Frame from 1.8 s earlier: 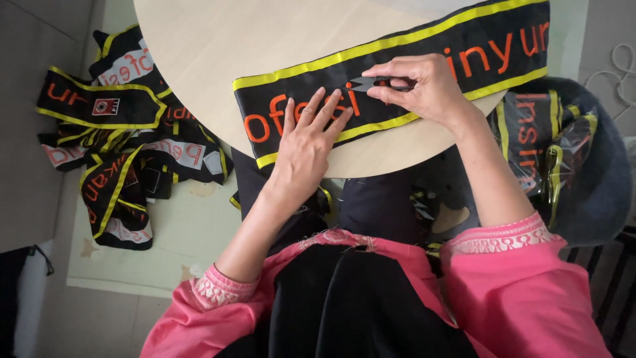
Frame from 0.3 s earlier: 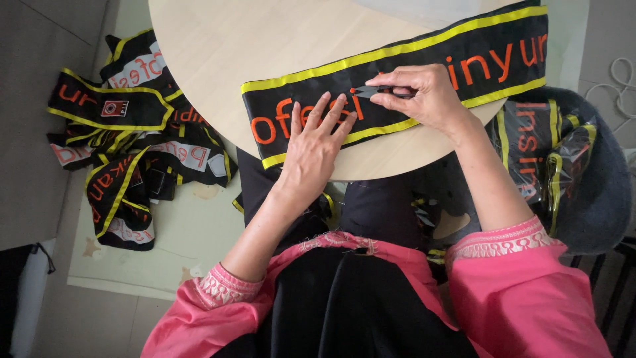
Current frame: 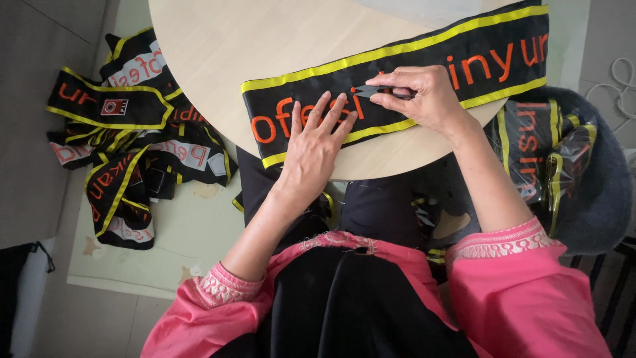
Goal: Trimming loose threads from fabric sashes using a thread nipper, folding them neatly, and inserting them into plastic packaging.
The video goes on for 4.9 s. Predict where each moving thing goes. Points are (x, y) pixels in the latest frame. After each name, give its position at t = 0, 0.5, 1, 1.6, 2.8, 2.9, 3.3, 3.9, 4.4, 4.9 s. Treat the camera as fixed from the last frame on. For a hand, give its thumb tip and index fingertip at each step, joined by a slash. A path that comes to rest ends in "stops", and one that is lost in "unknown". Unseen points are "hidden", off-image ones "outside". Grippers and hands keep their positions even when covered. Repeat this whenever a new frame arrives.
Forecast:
black sash with yellow trim and orange lettering: (393, 72) (392, 72) (393, 71) (392, 71) (393, 74) (395, 74) (394, 75) (393, 77) (393, 103) (392, 139)
black thread nipper: (384, 92) (382, 92) (385, 92) (383, 93) (389, 97) (389, 98) (386, 97) (382, 99) (432, 91) (395, 116)
left hand: (324, 140)/(353, 112) (323, 142)/(353, 113) (321, 142)/(353, 112) (325, 141)/(352, 113) (348, 86)/(348, 88) (349, 86)/(348, 88) (336, 91)/(344, 100) (345, 85)/(342, 97) (315, 152)/(317, 134) (279, 171)/(279, 162)
right hand: (371, 101)/(366, 80) (368, 101)/(364, 80) (373, 100)/(368, 80) (370, 102)/(367, 81) (375, 104)/(374, 88) (376, 105)/(375, 89) (372, 103)/(372, 87) (364, 103)/(363, 91) (412, 91)/(414, 80) (379, 114)/(377, 100)

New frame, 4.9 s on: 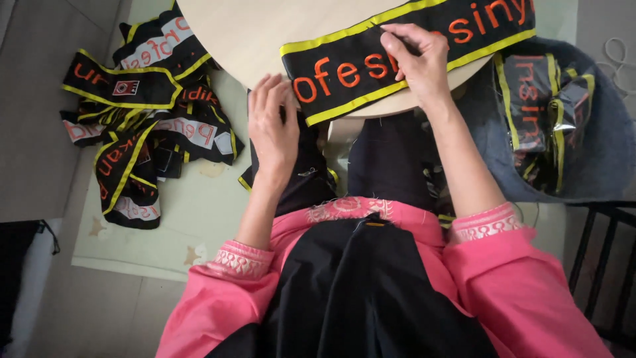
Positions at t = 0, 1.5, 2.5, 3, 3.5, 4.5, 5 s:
black sash with yellow trim and orange lettering: (397, 58) (414, 57) (421, 43) outside outside (368, 21) (381, 19)
black thread nipper: (399, 40) (367, 79) (377, 88) outside hidden hidden outside
left hand: (289, 94)/(289, 85) (327, 81)/(320, 85) (290, 93)/(288, 97) (264, 20)/outside outside (444, 67)/(438, 6) (395, 49)/(381, 6)
right hand: (384, 36)/(382, 27) (353, 87)/(352, 72) (366, 101)/(369, 80) (337, 35)/(324, 6) unknown

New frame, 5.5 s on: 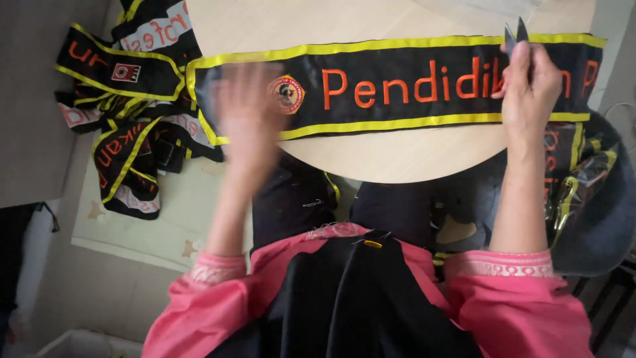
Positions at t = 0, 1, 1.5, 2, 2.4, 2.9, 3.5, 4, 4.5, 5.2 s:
black sash with yellow trim and orange lettering: (397, 87) (388, 98) (427, 92) (450, 120) (430, 138) (393, 84) (398, 82) (466, 46) (451, 83) (397, 135)
black thread nipper: (517, 42) (411, 18) (417, 13) (424, 7) stops
left hand: (286, 105)/(273, 72) (199, 110)/(190, 106) (391, 27)/outside (350, 118)/(355, 97) (333, 125)/(318, 109) (303, 86)/(280, 73) (300, 88)/(266, 63) (467, 95)/(402, 8) (425, 79)/(409, 71) (390, 106)/(397, 96)
right hand: (518, 45)/(501, 49) (409, 31)/(412, 5) (367, 122)/(370, 92) (543, 106)/(525, 92) (522, 152)/(568, 129) (489, 67)/(518, 31) (337, 162)/(397, 74) (399, 116)/(395, 102) (431, 105)/(425, 103) (429, 162)/(430, 123)

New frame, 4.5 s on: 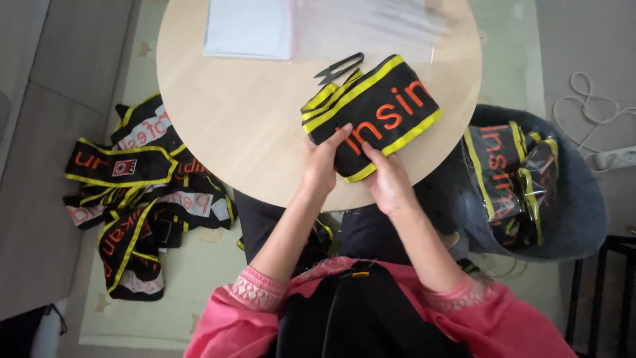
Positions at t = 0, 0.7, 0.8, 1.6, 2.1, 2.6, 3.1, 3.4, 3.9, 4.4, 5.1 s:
black sash with yellow trim and orange lettering: (373, 117) (332, 166) (339, 163) (355, 160) (369, 139) (392, 125) (394, 132) (393, 130) (404, 130) (412, 130) (415, 138)
clear plastic bag: hidden hidden hidden hidden (383, 30) (395, 31) (284, 54) (304, 85) (218, 102) (296, 111) (297, 115)
left hand: (352, 119)/(341, 116) (315, 145)/(318, 136) (321, 138)/(324, 127) (335, 138)/(342, 119) (339, 26)/outside (332, 31)/(346, 21) (256, 78)/(238, 69) (300, 137)/(307, 133) (177, 143)/(181, 134) (327, 134)/(321, 127) (342, 109)/(346, 113)
right hand: (359, 137)/(359, 137) (367, 181)/(361, 151) (391, 161)/(370, 138) (389, 167)/(386, 139) (409, 180)/(398, 164) (412, 163)/(421, 148) (410, 166)/(423, 146) (409, 158)/(420, 146) (417, 161)/(428, 151) (425, 164)/(427, 157) (429, 170)/(428, 158)

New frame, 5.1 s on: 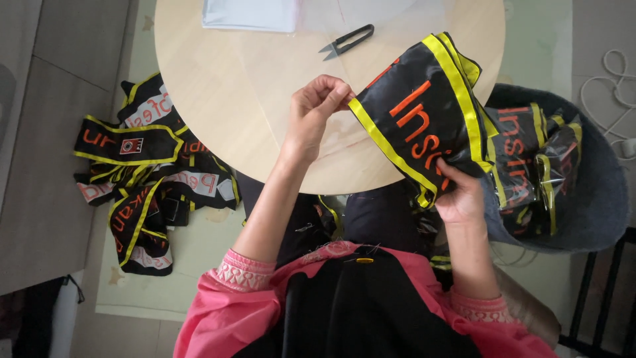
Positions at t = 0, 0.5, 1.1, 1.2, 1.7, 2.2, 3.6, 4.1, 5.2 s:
black sash with yellow trim and orange lettering: (425, 117) (394, 112) (332, 154) (324, 150) (323, 138) (328, 152) (332, 156) (323, 107) (434, 135)
black thread nipper: (347, 42) (347, 42) (342, 48) (348, 47) (411, 44) (376, 136) (413, 80) (417, 97) (417, 97)
clear plastic bag: (293, 89) (259, 99) (259, 99) (259, 99) (259, 99) (259, 99) (259, 99) hidden (269, 123)
left hand: (347, 85)/(351, 89) (385, 115)/(379, 108) (310, 152)/(308, 150) (305, 147)/(301, 149) (284, 156)/(293, 139) (283, 177)/(317, 129) (314, 146)/(310, 133) (303, 106)/(292, 100) (313, 166)/(328, 150)
right hand: (438, 153)/(438, 140) (418, 157)/(413, 143) (348, 54)/(344, 31) (349, 55)/(348, 36) (402, 59)/(393, 29) (361, 152)/(341, 120) (414, 86)/(414, 66) (421, 150)/(378, 119) (452, 164)/(475, 156)

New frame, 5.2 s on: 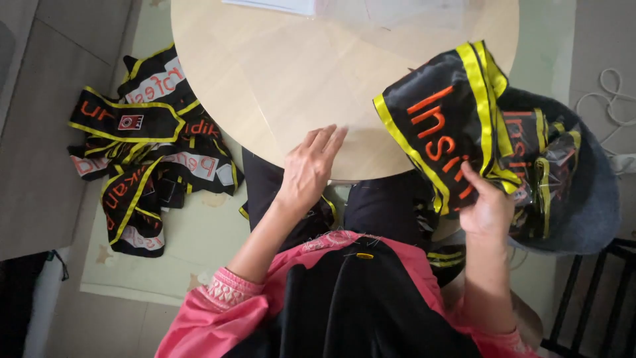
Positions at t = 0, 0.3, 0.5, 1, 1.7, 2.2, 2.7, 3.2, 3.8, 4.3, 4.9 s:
black sash with yellow trim and orange lettering: (447, 124) (441, 126) (436, 126) (420, 130) (407, 127) (410, 127) (409, 128) (444, 121) (401, 147) (373, 155) (374, 163)
clear plastic bag: (296, 89) (293, 80) (292, 80) (304, 77) (322, 91) (331, 85) (334, 93) (268, 145) (285, 102) (296, 91) (309, 77)
left hand: (325, 147)/(342, 131) (303, 134)/(317, 115) (315, 132)/(316, 112) (354, 124)/(344, 120) (278, 128)/(235, 100) (290, 125)/(261, 83) (292, 122)/(288, 86) (310, 135)/(316, 127) (340, 115)/(337, 119) (349, 93)/(346, 102) (357, 105)/(363, 106)
right hand: (464, 153)/(485, 147) (458, 159)/(478, 150) (453, 158)/(474, 148) (441, 166)/(461, 163) (429, 162)/(451, 160) (432, 160)/(456, 163) (432, 162)/(453, 162) (460, 151)/(463, 143) (423, 173)/(432, 167) (398, 192)/(380, 178) (404, 188)/(379, 177)

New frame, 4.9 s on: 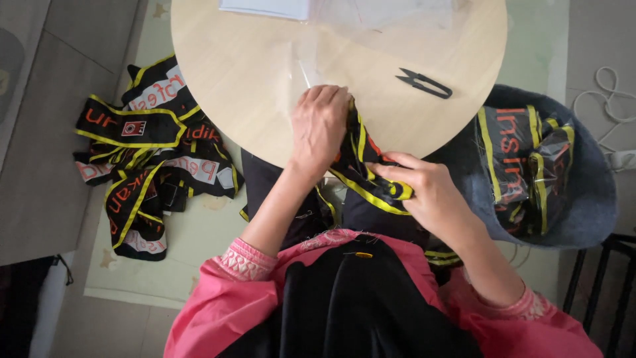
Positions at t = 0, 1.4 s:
black sash with yellow trim and orange lettering: (366, 159) (361, 134)
left hand: (348, 104)/(353, 105) (328, 121)/(318, 111)
right hand: (395, 183)/(370, 172) (375, 163)/(392, 150)

